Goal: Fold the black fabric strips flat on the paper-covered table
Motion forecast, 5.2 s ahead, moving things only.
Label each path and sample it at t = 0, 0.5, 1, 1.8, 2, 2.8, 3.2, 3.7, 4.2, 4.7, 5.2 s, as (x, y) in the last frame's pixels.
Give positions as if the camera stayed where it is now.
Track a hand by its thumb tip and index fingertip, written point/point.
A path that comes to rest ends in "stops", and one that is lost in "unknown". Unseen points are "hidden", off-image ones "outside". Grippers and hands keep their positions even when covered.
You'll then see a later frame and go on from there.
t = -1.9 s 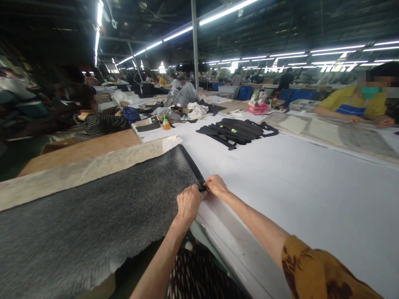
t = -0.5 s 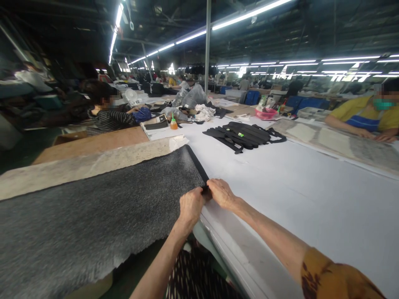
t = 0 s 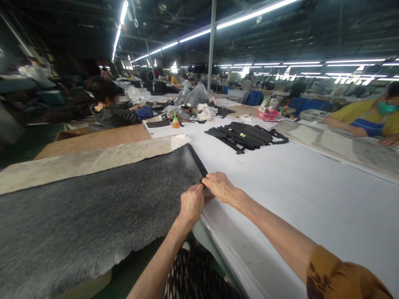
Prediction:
large dark grey fabric sheet: (109, 208) (103, 213) (99, 216) (103, 215) (103, 215) (108, 212) (107, 212) (105, 214) (100, 221) (84, 225) (86, 224)
left hand: (198, 191)/(203, 190) (204, 200)/(206, 190) (210, 208)/(210, 193) (206, 213)/(210, 196) (206, 214)/(210, 196) (208, 189)/(210, 186) (206, 189)/(210, 186) (204, 198)/(209, 187) (206, 213)/(217, 203) (183, 226)/(186, 228) (191, 212)/(197, 215)
right hand: (213, 188)/(207, 186) (217, 198)/(208, 192) (219, 200)/(211, 196) (217, 202)/(211, 195) (214, 200)/(209, 198) (212, 205)/(210, 195) (216, 208)/(210, 196) (217, 218)/(210, 209) (227, 223)/(218, 225) (207, 205)/(206, 213) (199, 203)/(203, 208)

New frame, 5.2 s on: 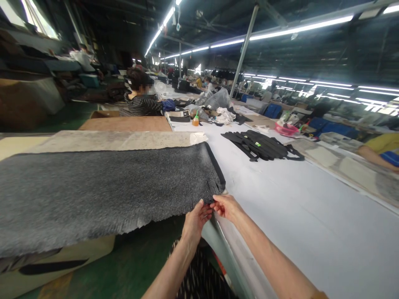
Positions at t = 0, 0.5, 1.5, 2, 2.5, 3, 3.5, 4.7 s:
left hand: (203, 200)/(208, 204) (205, 195)/(210, 198) (206, 192)/(209, 193) (206, 197)/(212, 201) (207, 190)/(214, 197) (212, 187)/(213, 201) (214, 191)/(214, 199) (213, 184)/(210, 183)
right hand: (211, 194)/(213, 200) (213, 190)/(215, 193) (211, 185)/(214, 194) (213, 191)/(215, 200) (214, 191)/(217, 201) (212, 192)/(213, 202) (213, 193)/(214, 202) (226, 187)/(222, 189)

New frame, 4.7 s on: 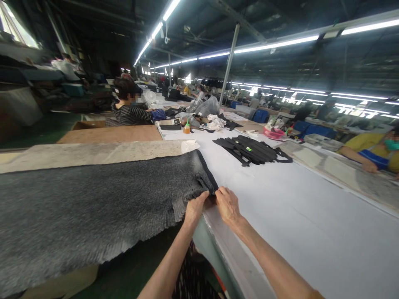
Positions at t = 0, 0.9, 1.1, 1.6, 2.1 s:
left hand: (207, 195)/(204, 194) (208, 201)/(214, 212) (212, 207)/(216, 216) (207, 209)/(213, 202) (205, 214)/(211, 213)
right hand: (220, 196)/(216, 198) (220, 211)/(215, 198) (221, 217)/(214, 199) (225, 203)/(218, 190) (219, 209)/(214, 198)

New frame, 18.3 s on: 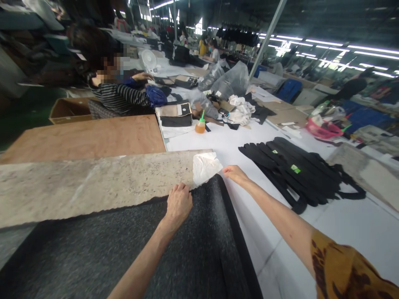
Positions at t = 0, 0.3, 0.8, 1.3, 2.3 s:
large dark grey fabric sheet: (118, 257) (113, 258) (110, 263) stops
left hand: (188, 193)/(189, 192) (187, 193)/(188, 193) (187, 196)/(190, 192) (187, 196)/(193, 188) (195, 190)/(198, 184)
right hand: (226, 175)/(221, 174) (223, 181)/(220, 180) (224, 181)/(222, 181) (211, 183)/(203, 182) (213, 180)/(203, 180)

